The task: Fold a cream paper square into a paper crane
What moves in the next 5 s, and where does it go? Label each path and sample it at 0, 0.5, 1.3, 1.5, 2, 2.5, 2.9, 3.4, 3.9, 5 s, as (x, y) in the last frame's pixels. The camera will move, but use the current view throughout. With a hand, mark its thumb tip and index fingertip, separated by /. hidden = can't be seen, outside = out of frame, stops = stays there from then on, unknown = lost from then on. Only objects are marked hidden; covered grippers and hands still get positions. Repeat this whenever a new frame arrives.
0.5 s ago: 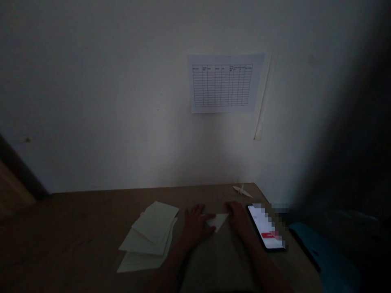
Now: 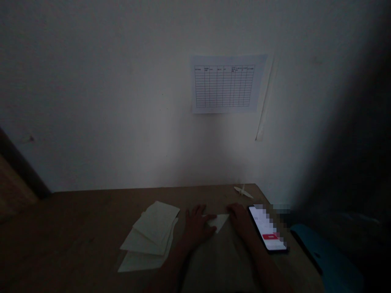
small folded cream paper: (219, 221) (219, 222) (219, 221) (219, 221) (219, 221) (215, 222) (215, 220) (218, 208) (218, 214) (215, 212)
left hand: (215, 231)/(215, 216) (215, 230)/(214, 217) (215, 230)/(214, 217) (215, 230)/(214, 216) (214, 230)/(213, 215) (207, 228)/(207, 214) (204, 217)/(207, 204) (212, 221)/(216, 214) (215, 222)/(215, 213) (215, 221)/(214, 206)
right hand: (234, 215)/(226, 209) (227, 223)/(226, 212) (222, 228)/(224, 212) (227, 219)/(226, 212) (233, 213)/(228, 211) (222, 218)/(218, 211) (223, 217)/(222, 215) (220, 216)/(222, 215) (220, 216)/(219, 216) (219, 216)/(216, 215)

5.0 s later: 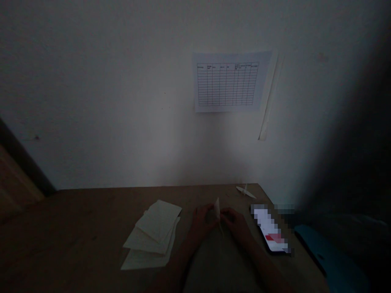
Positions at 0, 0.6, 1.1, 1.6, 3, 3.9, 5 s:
small folded cream paper: (218, 212) (219, 214) (221, 215) (221, 219) (220, 222) (216, 226) (215, 223)

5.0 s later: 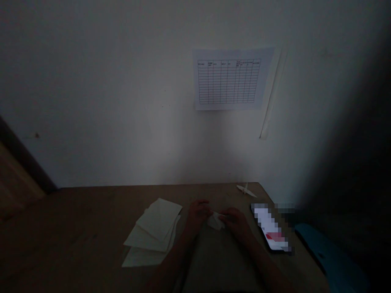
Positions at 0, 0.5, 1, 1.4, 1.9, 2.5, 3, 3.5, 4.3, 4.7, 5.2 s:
small folded cream paper: (216, 221) (221, 208) (217, 214) (219, 218) (219, 223) (221, 221) (220, 221) (220, 219) (217, 222) stops
left hand: (211, 211)/(210, 212) (210, 211)/(210, 209) (209, 211)/(208, 210) (210, 211)/(210, 211) (210, 212)/(210, 212) (213, 214)/(213, 212) (213, 214)/(213, 213) (212, 213)/(211, 213) (212, 218)/(210, 215) (214, 219)/(217, 214) (215, 220)/(217, 210)
right hand: (221, 217)/(221, 216) (228, 214)/(225, 214) (221, 220)/(219, 214) (226, 211)/(220, 208) (223, 215)/(220, 213) (225, 212)/(223, 214) (225, 211)/(226, 215) (226, 211)/(226, 214) (225, 218)/(223, 214) stops

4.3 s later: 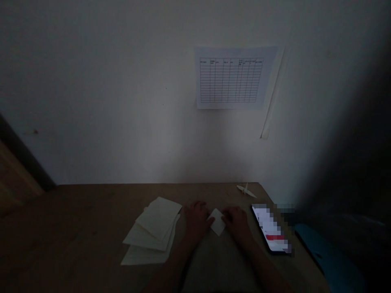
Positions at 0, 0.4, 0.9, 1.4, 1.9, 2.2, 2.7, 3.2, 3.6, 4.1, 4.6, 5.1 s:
left hand: (212, 218)/(210, 214) (214, 219)/(216, 214) (215, 219)/(216, 210) (209, 222)/(212, 218) (207, 229)/(208, 223) (212, 221)/(213, 212) stops
right hand: (225, 218)/(223, 213) (223, 218)/(220, 219) (223, 218)/(218, 213) (223, 217)/(218, 212) (223, 217)/(219, 212) (223, 217)/(218, 211) (224, 215)/(219, 212) (233, 223)/(227, 220) (231, 224)/(229, 222) (221, 218)/(216, 211) (224, 218)/(220, 213) (231, 226)/(229, 223)

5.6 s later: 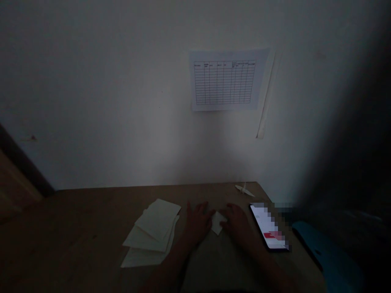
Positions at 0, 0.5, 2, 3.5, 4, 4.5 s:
left hand: (212, 219)/(215, 211) (210, 221)/(214, 213) (213, 230)/(212, 217) (210, 229)/(211, 216) (210, 230)/(212, 219) (214, 232)/(212, 222)

